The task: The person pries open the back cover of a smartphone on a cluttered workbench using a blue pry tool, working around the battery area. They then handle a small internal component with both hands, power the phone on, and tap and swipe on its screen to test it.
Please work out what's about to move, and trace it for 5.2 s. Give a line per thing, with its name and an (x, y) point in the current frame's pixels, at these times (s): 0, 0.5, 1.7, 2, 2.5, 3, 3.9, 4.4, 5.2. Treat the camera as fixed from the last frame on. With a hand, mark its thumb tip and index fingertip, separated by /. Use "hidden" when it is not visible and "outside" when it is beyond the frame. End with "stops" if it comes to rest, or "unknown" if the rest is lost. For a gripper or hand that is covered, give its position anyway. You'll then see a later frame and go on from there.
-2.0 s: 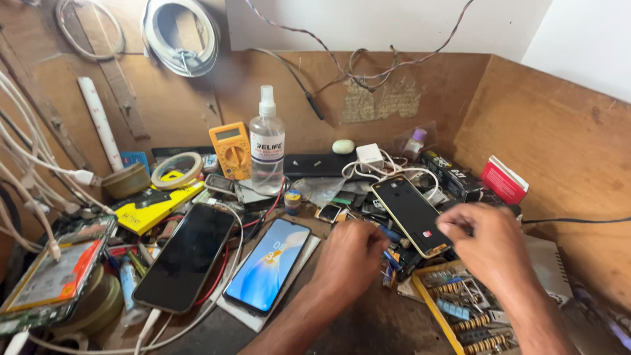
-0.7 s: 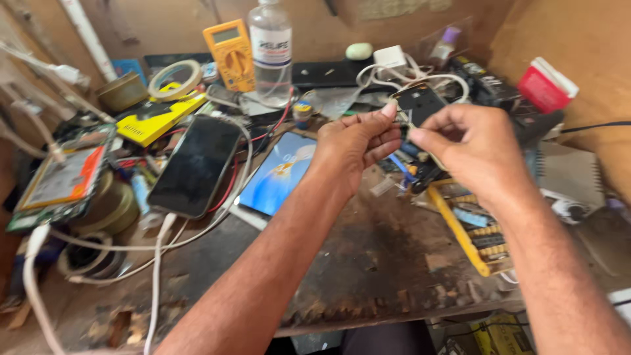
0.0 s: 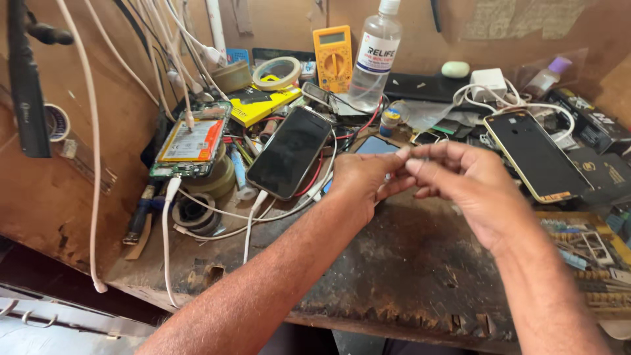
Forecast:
small dark SIM tray: (414, 158) (423, 159) (421, 168) stops
left hand: (403, 151)/(403, 158) (385, 165)/(390, 159) (406, 160)/(404, 162) (410, 163)/(406, 163) (418, 159)/(417, 167) (412, 154)/(412, 167) (412, 156)/(412, 167) (410, 156)/(411, 169) (405, 157)/(404, 160)
right hand: (420, 169)/(412, 160) (434, 166)/(426, 164) (438, 171)/(425, 176) (437, 172)/(424, 177) (438, 170)/(422, 175) (438, 168)/(428, 171) (436, 170)/(428, 173) (436, 169)/(428, 169) (436, 171)/(436, 160)

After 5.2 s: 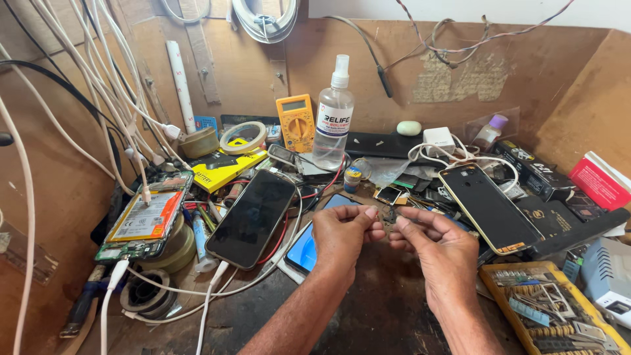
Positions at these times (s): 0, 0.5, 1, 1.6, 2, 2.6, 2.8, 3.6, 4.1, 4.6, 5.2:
smartphone with blue wallpaper and no back cover: (312, 237) (312, 237) (312, 237) (312, 237) (312, 237) (312, 237) (312, 237) (342, 224) (333, 224) (330, 222) (324, 222)
left hand: (372, 208)/(372, 212) (372, 211)/(372, 212) (375, 213)/(375, 214) (373, 217)/(373, 213) (373, 215)/(372, 211) (378, 213)/(371, 217) (377, 211)/(370, 215) (356, 242)/(325, 210) (349, 217)/(314, 195) (346, 211)/(334, 202) (316, 187)/(347, 201)
right hand: (402, 222)/(402, 211) (397, 227)/(394, 217) (395, 228)/(391, 221) (394, 229)/(390, 223) (395, 229)/(391, 221) (394, 229)/(390, 222) (395, 226)/(389, 220) (402, 224)/(397, 219) stops

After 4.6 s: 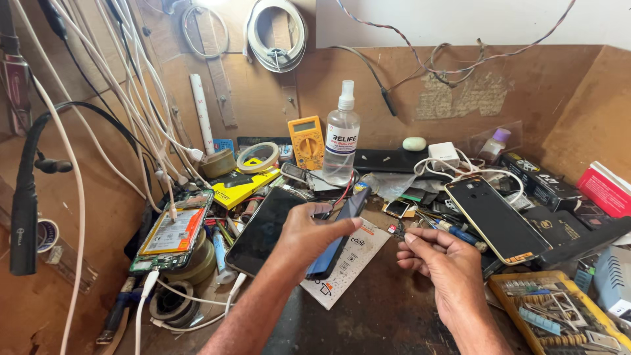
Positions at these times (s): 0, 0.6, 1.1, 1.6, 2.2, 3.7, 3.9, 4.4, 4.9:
smartphone with blue wallpaper and no back cover: (339, 231) (335, 231) (336, 230) (344, 245) (347, 254) (342, 258) (340, 253) (324, 238) (327, 225)
small dark SIM tray: (397, 232) (399, 230) (397, 231) (397, 228) (395, 227) (392, 238) (391, 237) (377, 240) (373, 242)
red and white SIM card: (391, 230) (393, 227) (391, 229) (391, 224) (389, 222) (387, 236) (387, 234) (373, 237) (368, 238)
left hand: (356, 225)/(345, 216) (327, 201)/(357, 215) (333, 217)/(347, 222) (344, 235)/(352, 216) (350, 241)/(352, 213) (347, 246)/(351, 212) (343, 240)/(346, 208) (329, 226)/(331, 220) (329, 222)/(323, 212)
right hand: (412, 238)/(407, 233) (413, 238)/(408, 233) (411, 238)/(406, 234) (412, 234)/(407, 228) (409, 233)/(405, 228) (404, 243)/(401, 241) (406, 241)/(402, 240) (385, 238)/(383, 242) (380, 238)/(388, 248)

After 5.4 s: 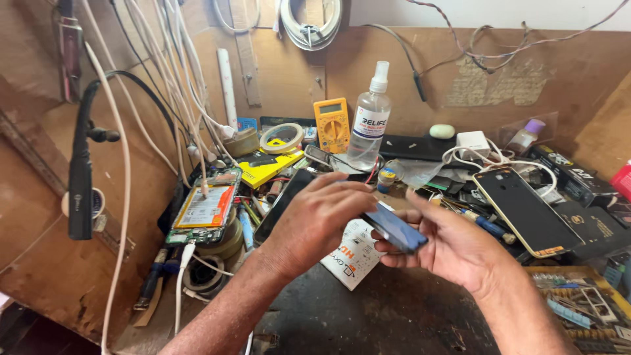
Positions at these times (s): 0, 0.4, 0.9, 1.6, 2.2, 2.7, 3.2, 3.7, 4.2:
smartphone with blue wallpaper and no back cover: (386, 223) (378, 209) (361, 209) (345, 202) (345, 200) (348, 207) (348, 208) stops
small dark SIM tray: hidden hidden hidden (388, 228) (392, 221) (384, 229) (377, 233) (376, 239) (374, 241)
red and white SIM card: hidden hidden hidden hidden (388, 218) (379, 226) (373, 231) (371, 237) (372, 240)
left hand: (352, 214)/(369, 204) (343, 212)/(334, 163) (350, 204)/(359, 206) (362, 192)/(358, 200) (368, 198)/(357, 200) (371, 206)/(361, 210) (370, 207)/(360, 210) (373, 211)/(362, 211) (373, 213)/(362, 212)
right hand: (413, 192)/(380, 217) (405, 210)/(388, 206) (398, 209)/(393, 205) (391, 234)/(407, 231) (397, 227)/(403, 233) (397, 231)/(393, 230) (389, 233)/(384, 233) (385, 238)/(381, 240) (382, 240)/(379, 243)

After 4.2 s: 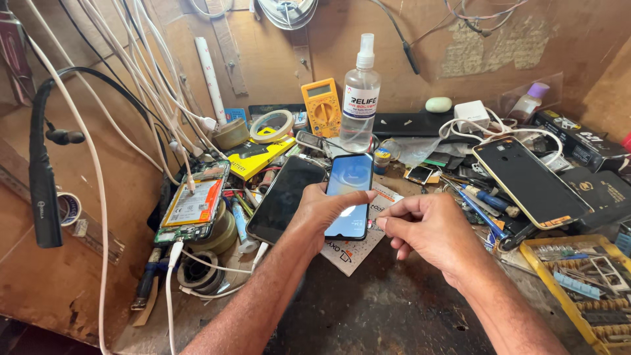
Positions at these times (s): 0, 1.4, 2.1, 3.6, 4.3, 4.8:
smartphone with blue wallpaper and no back cover: (348, 197) (340, 191) (339, 193) (338, 194) (335, 189) (333, 189)
small dark SIM tray: (374, 225) (373, 223) (371, 224) (370, 226) (372, 211) (371, 211)
left hand: (371, 197)/(361, 196) (364, 189)/(350, 188) (365, 194)/(338, 188) (362, 196)/(339, 188) (358, 187)/(334, 185) (359, 186)/(333, 186)
right hand: (381, 224)/(379, 226) (384, 216)/(379, 215) (380, 217)/(377, 217) (379, 221)/(376, 221) (380, 222)/(381, 206) (374, 227)/(379, 208)

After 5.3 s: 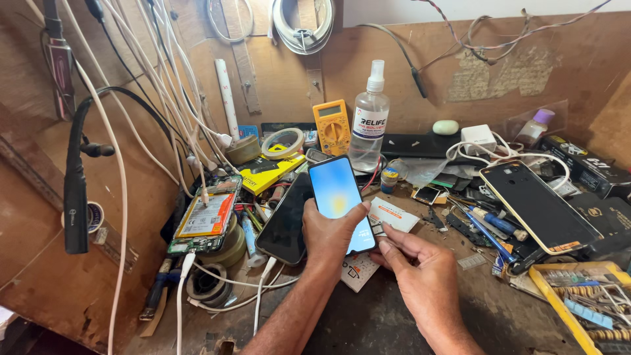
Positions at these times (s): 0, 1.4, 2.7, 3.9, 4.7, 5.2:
smartphone with blue wallpaper and no back cover: (341, 205) (346, 200) (378, 209) (416, 202) (421, 208) (421, 209)
left hand: (367, 204)/(338, 204) (355, 191)/(344, 196) (319, 187)/(357, 192) (394, 199)/(410, 192) (402, 208)/(413, 193) (401, 210)/(412, 194)
right hand: (384, 244)/(382, 225) (386, 235)/(369, 232) (433, 228)/(407, 229) (463, 195)/(439, 194) (455, 202)/(442, 198) (454, 202)/(440, 198)

